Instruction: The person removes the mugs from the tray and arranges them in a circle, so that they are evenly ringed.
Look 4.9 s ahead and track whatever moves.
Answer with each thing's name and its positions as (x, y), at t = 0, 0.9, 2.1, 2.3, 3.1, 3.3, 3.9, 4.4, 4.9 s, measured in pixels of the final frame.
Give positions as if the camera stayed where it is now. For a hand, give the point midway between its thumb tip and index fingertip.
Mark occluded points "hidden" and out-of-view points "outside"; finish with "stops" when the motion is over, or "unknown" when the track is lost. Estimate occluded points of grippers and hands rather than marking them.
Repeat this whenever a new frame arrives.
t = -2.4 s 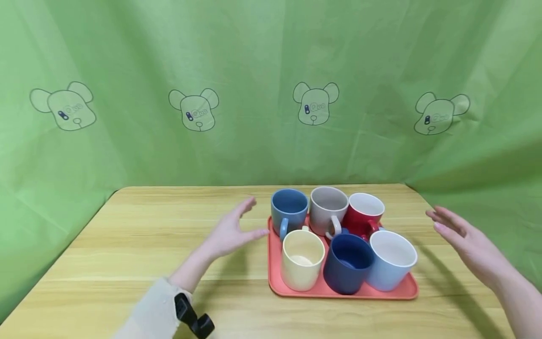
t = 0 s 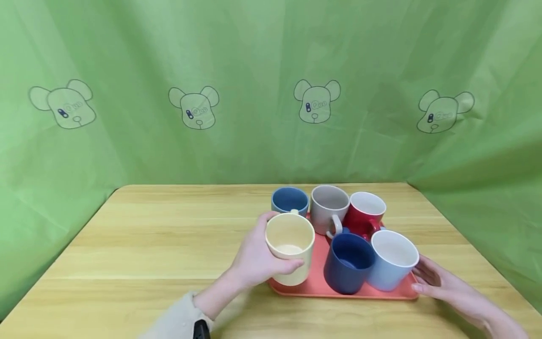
cream mug: (290, 248) (198, 213) stops
left hand: (304, 235) (213, 201) (200, 192) (199, 181) (338, 236) (354, 245) (367, 251) (367, 252) (370, 253)

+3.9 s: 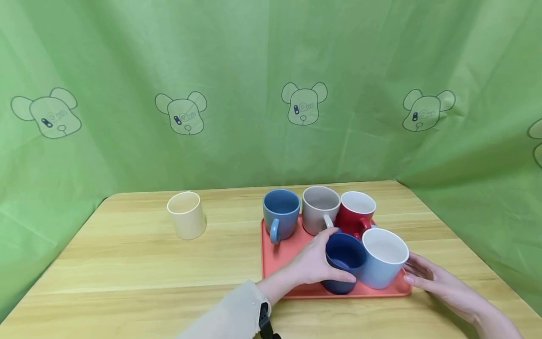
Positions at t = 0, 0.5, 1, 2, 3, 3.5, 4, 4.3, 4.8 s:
navy blue mug: (344, 263) (344, 262) (346, 263) (239, 232) (148, 232) (151, 233) stops
left hand: (358, 249) (357, 250) (361, 251) (253, 223) (160, 219) (163, 220) (167, 219) (165, 217) (180, 201)

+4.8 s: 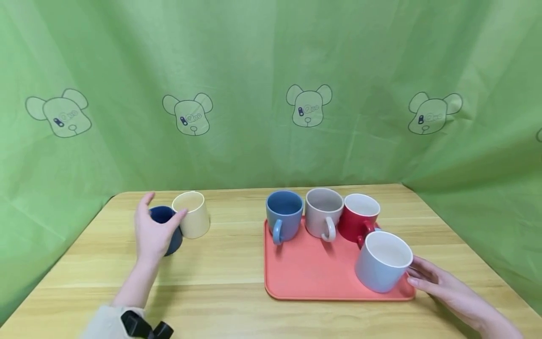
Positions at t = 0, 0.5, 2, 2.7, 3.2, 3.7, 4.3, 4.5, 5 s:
light blue mug with white interior: (384, 262) (384, 262) (385, 262) (390, 266) (392, 267) (392, 274) (336, 268) (299, 249) (239, 226)
left hand: (185, 200) (278, 215) (397, 252) (404, 255) (408, 258) (406, 263) (346, 254) (311, 237) (251, 213)

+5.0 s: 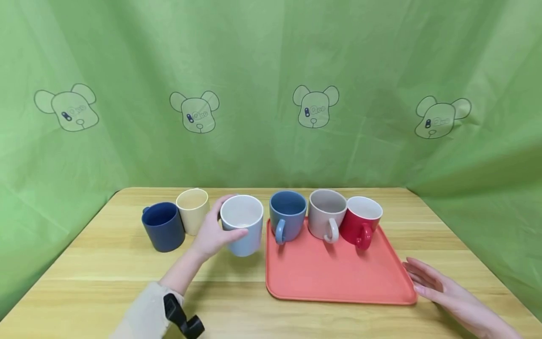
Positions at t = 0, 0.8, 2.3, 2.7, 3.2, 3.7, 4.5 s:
light blue mug with white interior: (242, 225) (230, 226) (218, 223) stops
left hand: (255, 213) (244, 214) (225, 216) (221, 213) (259, 214) (292, 226) (304, 235)

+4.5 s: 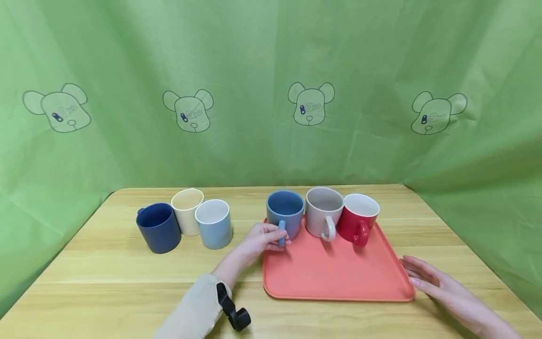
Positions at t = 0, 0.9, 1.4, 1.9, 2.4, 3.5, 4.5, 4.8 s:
steel blue mug: (285, 216) (280, 214) (239, 224) (164, 242) (137, 255) (142, 257) stops
left hand: (301, 234) (293, 237) (252, 256) (188, 273) (165, 276) (172, 278) (165, 267) (219, 248)

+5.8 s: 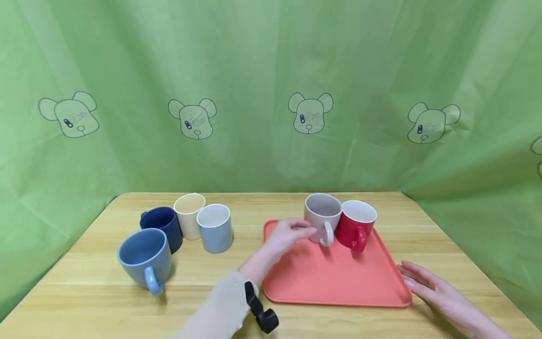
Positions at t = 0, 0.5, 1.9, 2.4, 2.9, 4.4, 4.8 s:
gray mug: (323, 218) (322, 218) (289, 220) (254, 236) (226, 251) (219, 252) (219, 252)
left hand: (326, 226) (349, 233) (304, 244) (269, 263) (244, 277) (227, 267) (273, 254)

